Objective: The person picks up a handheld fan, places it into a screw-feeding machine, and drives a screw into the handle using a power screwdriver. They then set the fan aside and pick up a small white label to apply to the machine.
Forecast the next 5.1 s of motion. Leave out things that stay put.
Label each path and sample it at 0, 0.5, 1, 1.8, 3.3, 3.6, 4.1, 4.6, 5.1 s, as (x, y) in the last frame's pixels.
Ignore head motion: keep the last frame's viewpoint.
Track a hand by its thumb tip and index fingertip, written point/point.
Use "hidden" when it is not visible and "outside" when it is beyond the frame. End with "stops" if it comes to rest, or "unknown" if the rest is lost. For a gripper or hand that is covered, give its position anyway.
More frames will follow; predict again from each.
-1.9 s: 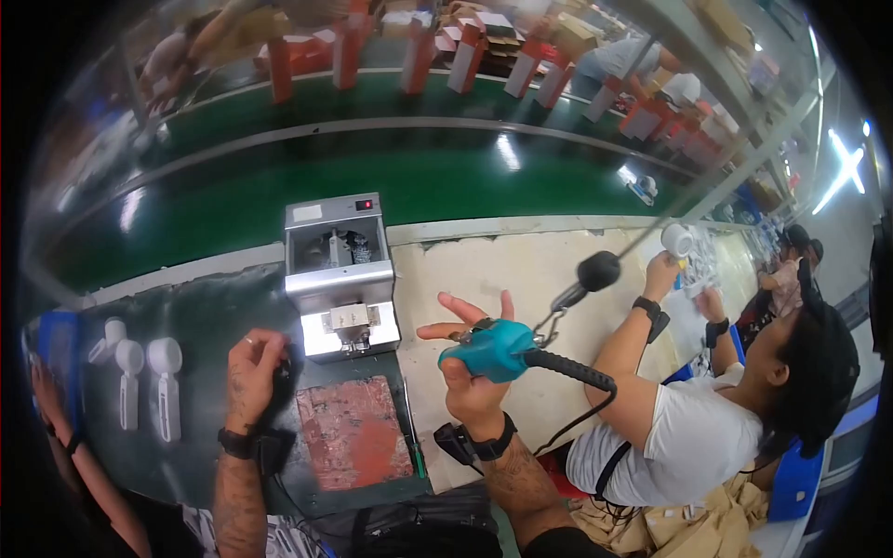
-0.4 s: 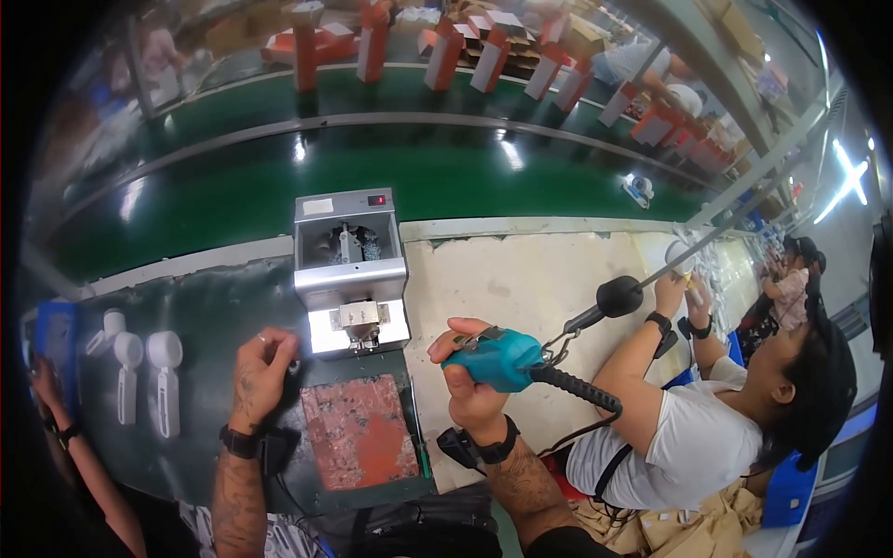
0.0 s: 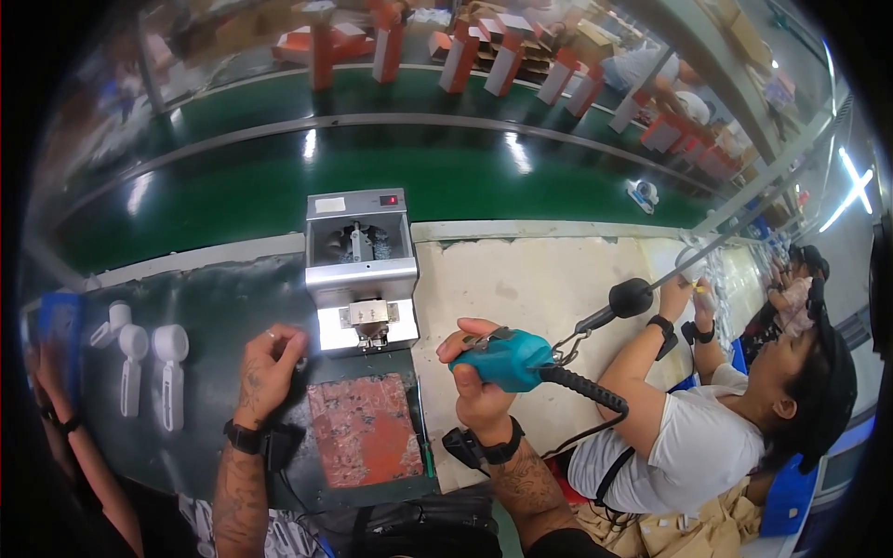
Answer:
teal power screwdriver: (505, 360) (521, 358) (527, 354) (508, 375) (514, 365) (478, 409) (476, 392) (474, 369) (559, 416)
left hand: (301, 337)/(303, 344) (312, 337)/(314, 340) (319, 335)/(318, 336) (308, 335)/(311, 341) (307, 334)/(310, 339) (308, 341)/(310, 345) (309, 339)/(312, 344) (297, 329)/(304, 336) (513, 318)/(487, 307)
right hand: (454, 370)/(461, 319) (476, 366)/(484, 317) (488, 364)/(491, 314) (568, 373)/(500, 293) (478, 329)/(481, 313) (473, 437)/(459, 343) (433, 435)/(428, 359) (430, 405)/(422, 337) (526, 440)/(520, 380)

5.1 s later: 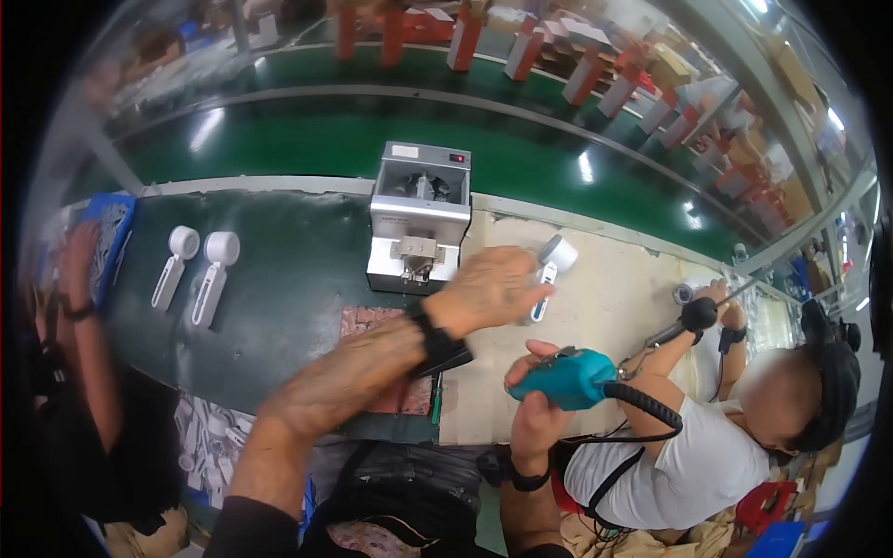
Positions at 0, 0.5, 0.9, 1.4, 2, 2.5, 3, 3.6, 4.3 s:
teal power screwdriver: (567, 379) (587, 384) (541, 333) (460, 214) (480, 274) (475, 267) (466, 213) (491, 308) (493, 315)
white handheld fan: (550, 275) (527, 318) (431, 337) (418, 339) (417, 340) (415, 338) (417, 339) (419, 335) (408, 338)
left hand: (543, 289)/(522, 277) (515, 333)/(509, 306) (419, 350)/(418, 332) (416, 361)/(421, 329) (414, 363)/(418, 331) (414, 358)/(416, 327) (418, 361)/(421, 328) (414, 351)/(419, 328) (409, 352)/(420, 327)
right hand: (530, 392)/(537, 340) (557, 399)/(568, 344) (523, 344)/(498, 289) (427, 212)/(427, 212) (446, 280)/(447, 263) (439, 268)/(441, 281) (434, 208)/(432, 211) (465, 315)/(465, 289) (436, 319)/(441, 316)

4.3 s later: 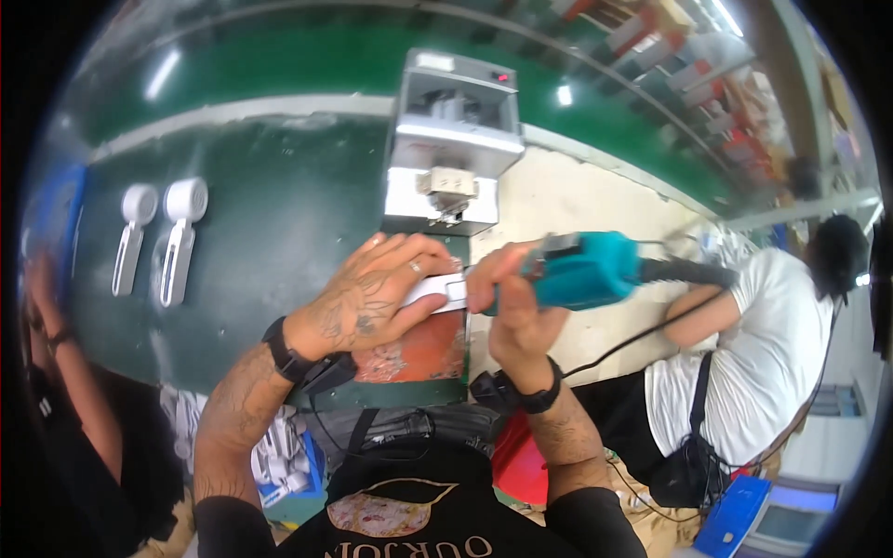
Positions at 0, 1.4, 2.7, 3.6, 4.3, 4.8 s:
teal power screwdriver: (569, 273) (572, 221) (546, 215) (535, 231) stops
white handheld fan: (444, 292) (270, 137) (229, 165) stops
left hand: (438, 305)/(450, 274) (238, 167)/(231, 134) (318, 196)/(319, 193) (324, 203)/(322, 198) stops
right hand: (505, 278)/(496, 269) (534, 212)/(558, 192) (520, 219)/(554, 191) (502, 232)/(536, 196) (502, 231)/(532, 196) (498, 232)/(528, 197)

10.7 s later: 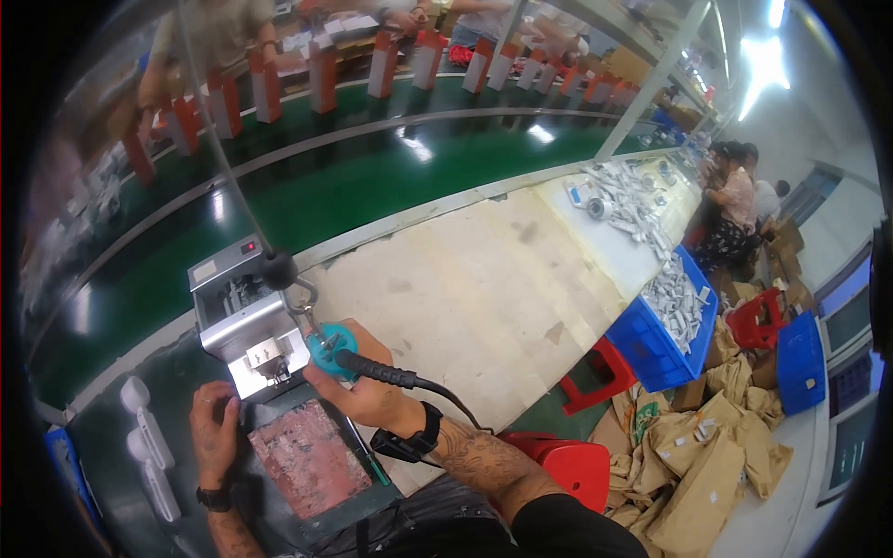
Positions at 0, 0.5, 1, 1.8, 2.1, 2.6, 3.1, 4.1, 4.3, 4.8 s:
teal power screwdriver: (331, 352) (333, 351) (306, 396) stops
left hand: (231, 403)/(230, 398) (230, 403)/(228, 399) (231, 402)/(230, 398) (234, 401)/(231, 397) (245, 394)/(240, 388) (239, 378)/(239, 379) (228, 359)/(232, 367) stops
right hand: (309, 371)/(312, 336) (307, 373)/(314, 344) (343, 348)/(322, 314) (342, 304)/(340, 304) (369, 270)/(369, 265) (358, 261)/(360, 271) (357, 272)/(356, 279) (355, 276)/(354, 283) stops

